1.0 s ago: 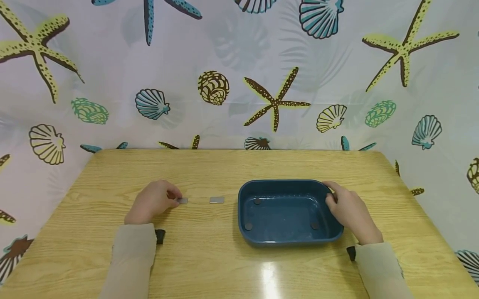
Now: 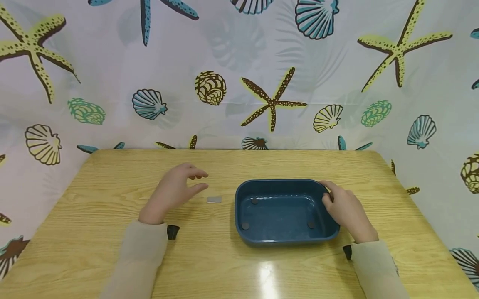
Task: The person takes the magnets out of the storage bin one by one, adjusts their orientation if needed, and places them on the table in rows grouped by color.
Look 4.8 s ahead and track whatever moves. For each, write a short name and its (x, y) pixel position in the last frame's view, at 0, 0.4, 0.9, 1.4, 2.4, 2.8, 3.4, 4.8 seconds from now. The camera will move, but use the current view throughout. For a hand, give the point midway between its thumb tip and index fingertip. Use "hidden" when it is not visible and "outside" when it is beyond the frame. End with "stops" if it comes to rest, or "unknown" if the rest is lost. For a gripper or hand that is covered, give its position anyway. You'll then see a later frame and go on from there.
black round magnet: (245, 225) (245, 225) (245, 225) (245, 225) (246, 224) (253, 225) (257, 223) (263, 217)
left hand: (199, 178) (225, 182) (239, 198) (240, 207) (238, 211) (241, 211) (245, 211) (250, 209)

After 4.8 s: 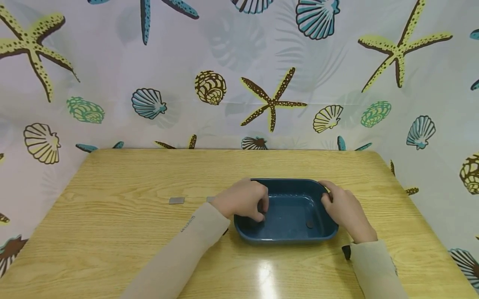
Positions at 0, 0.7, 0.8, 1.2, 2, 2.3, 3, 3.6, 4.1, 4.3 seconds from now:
black round magnet: (263, 217) (258, 206) (256, 205) (244, 201) (216, 202) (209, 205) (217, 215) (216, 217) stops
left hand: (249, 209) (244, 203) (243, 203) (232, 200) (205, 200) (200, 203) (207, 212) (206, 213) (208, 210) (209, 208)

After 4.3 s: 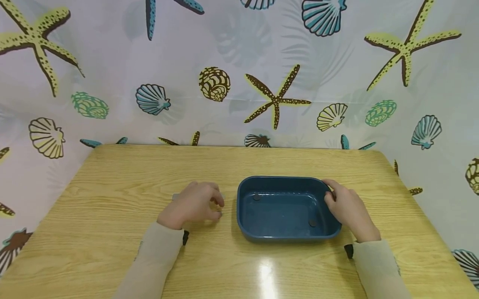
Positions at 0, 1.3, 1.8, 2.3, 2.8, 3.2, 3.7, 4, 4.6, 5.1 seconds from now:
black round magnet: (256, 198) hidden hidden hidden hidden hidden hidden (271, 208) (273, 213) (274, 216)
left hand: (212, 205) (246, 195) (250, 198) (256, 200) (256, 202) (262, 207) (257, 203) (257, 204) (260, 208) (260, 210)

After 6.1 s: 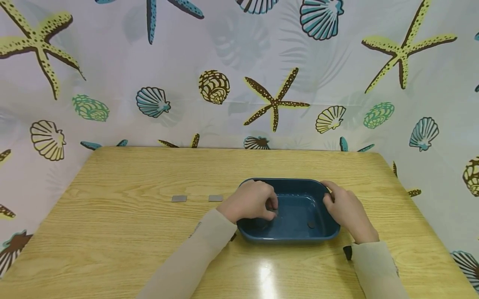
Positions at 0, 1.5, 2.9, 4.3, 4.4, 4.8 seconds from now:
black round magnet: (275, 212) (241, 197) (199, 209) (193, 218) stops
left hand: (259, 207) (231, 196) (191, 206) (178, 202) (178, 201) (183, 200)

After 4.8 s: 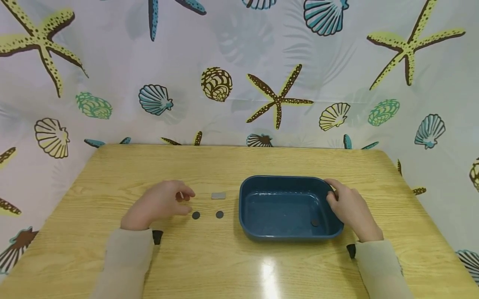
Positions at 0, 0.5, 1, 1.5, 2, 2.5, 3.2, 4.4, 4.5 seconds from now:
left hand: (186, 198) (213, 191) (241, 187) (265, 189) (280, 189) (289, 195) (290, 202) (293, 215) (293, 215)

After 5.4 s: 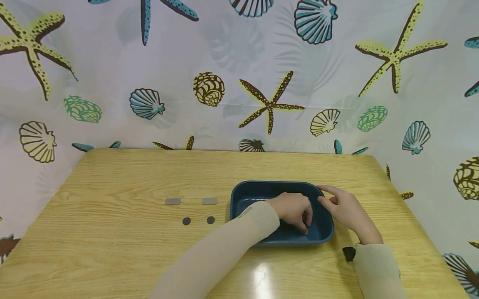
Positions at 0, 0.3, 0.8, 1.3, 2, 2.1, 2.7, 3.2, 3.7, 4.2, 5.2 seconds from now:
black round magnet: (307, 228) (307, 225) (303, 213) (295, 202) (270, 192) (267, 190) (240, 187) (220, 191) (197, 197) (181, 202) (164, 215)
left hand: (288, 222) (288, 218) (284, 209) (278, 199) (256, 190) (252, 189) (229, 187) (210, 190) (190, 196) (175, 200) (162, 212)

